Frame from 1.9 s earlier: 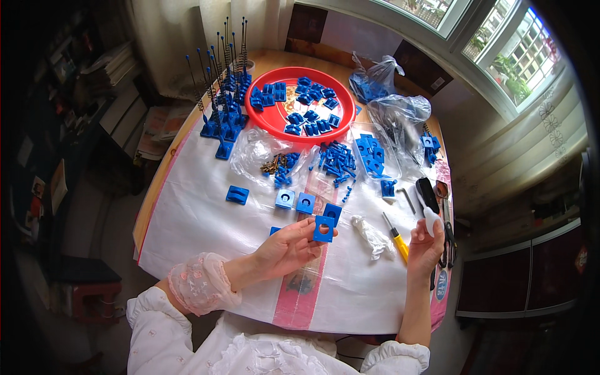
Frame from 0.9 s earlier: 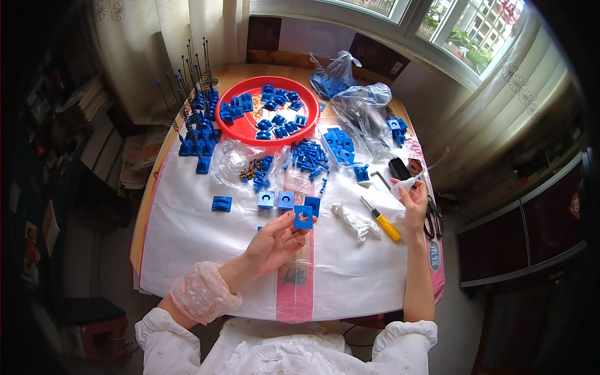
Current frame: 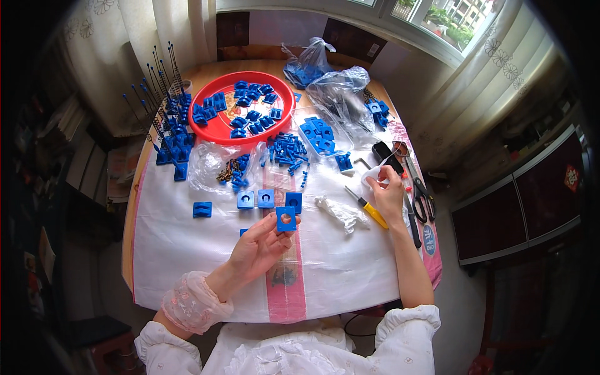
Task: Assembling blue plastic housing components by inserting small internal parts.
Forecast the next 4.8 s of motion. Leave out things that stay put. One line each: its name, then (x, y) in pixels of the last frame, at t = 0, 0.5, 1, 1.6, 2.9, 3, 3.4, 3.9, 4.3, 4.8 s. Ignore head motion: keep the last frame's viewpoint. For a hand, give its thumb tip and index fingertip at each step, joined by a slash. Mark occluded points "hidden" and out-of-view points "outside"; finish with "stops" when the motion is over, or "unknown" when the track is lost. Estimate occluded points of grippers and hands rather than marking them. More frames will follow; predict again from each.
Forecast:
blue square plate with round hole: (286, 218) (285, 219) (282, 214) (276, 210) stops
twisted white tissue: (342, 214) (342, 214) (342, 214) (342, 214) (359, 213) (367, 220) (406, 190) (417, 134) (409, 132) (408, 132)
left hand: (272, 214)/(285, 219) (271, 214)/(286, 218) (266, 210)/(283, 208) (261, 207)/(277, 208) (259, 206)/(273, 208) stops
right hand: (369, 178)/(378, 172) (368, 180)/(377, 171) (385, 182)/(400, 161) (404, 187)/(408, 181) (384, 218)/(388, 216) (384, 212)/(388, 211) (405, 180)/(402, 177) (416, 128)/(414, 124) (406, 130)/(405, 129) (407, 128)/(406, 126)

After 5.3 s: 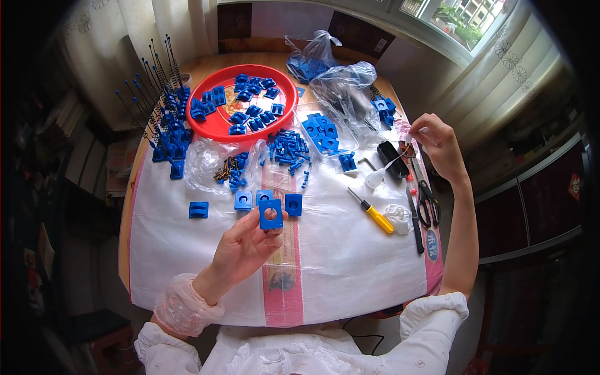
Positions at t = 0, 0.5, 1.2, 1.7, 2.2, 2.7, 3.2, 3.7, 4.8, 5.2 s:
blue square plate with round hole: (271, 215) (270, 214) (270, 216) (271, 215) (275, 216) (285, 224) (278, 219) (281, 221) (285, 221) (286, 227)
twisted white tissue: (418, 135) (416, 133) (422, 132) (436, 143) (344, 227) (353, 242) stops
left hand: (254, 210)/(270, 212) (253, 209)/(269, 212) (253, 210)/(269, 213) (254, 210)/(270, 213) (259, 211)/(276, 214) (267, 218)/(288, 214) (258, 215)/(284, 211) (262, 215)/(285, 213) (287, 238)/(279, 211) (286, 246)/(286, 224)
right hand: (415, 133)/(415, 133) (414, 131)/(413, 130) (415, 133)/(418, 133) (428, 146)/(430, 143) (347, 233)/(349, 228) (290, 250)/(289, 202) (277, 243)/(276, 202) (280, 247)/(279, 202) (288, 234)/(290, 212) (288, 238)/(289, 218)

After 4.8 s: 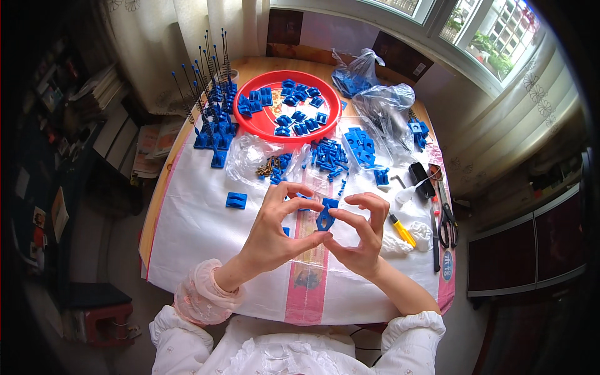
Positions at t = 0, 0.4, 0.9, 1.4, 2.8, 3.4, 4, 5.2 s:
blue square plate with round hole: (325, 220) (325, 226) (322, 235) (336, 226) (326, 233) (320, 235) stops
blue plastic housing block: (286, 232) (286, 232) (286, 232) (286, 232) (303, 217) (311, 222) stops
left hand: (325, 237)/(321, 210) (323, 243)/(326, 223) (318, 243)/(327, 231) (275, 218)/(261, 218) (305, 226)/(323, 225) (307, 231)/(327, 230) stops
right hand: (325, 234)/(333, 212) (324, 237)/(332, 217) (323, 244)/(327, 222) (335, 236)/(344, 213) (331, 248)/(329, 221) (328, 247)/(324, 225) stops

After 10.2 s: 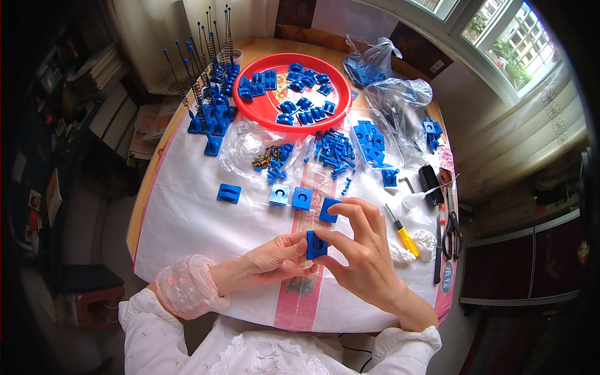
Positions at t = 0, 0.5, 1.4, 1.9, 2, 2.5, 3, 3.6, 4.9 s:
left hand: (304, 240)/(320, 236) (303, 239)/(323, 236) (305, 241)/(322, 238) (304, 242)/(321, 239) (303, 242)/(321, 238) (306, 240)/(323, 239) (308, 236)/(324, 242) (309, 239)/(325, 242) (315, 252)/(328, 244)

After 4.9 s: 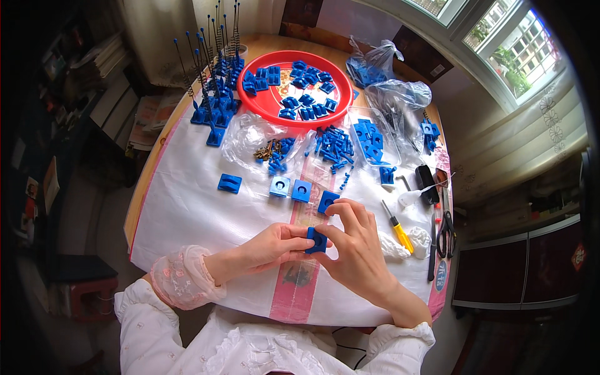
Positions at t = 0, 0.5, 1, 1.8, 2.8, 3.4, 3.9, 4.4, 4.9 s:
left hand: (312, 243)/(325, 237) (314, 246)/(325, 240) (309, 240)/(321, 238) (310, 240)/(322, 239) (310, 238)/(322, 239) (309, 237)/(322, 238) stops

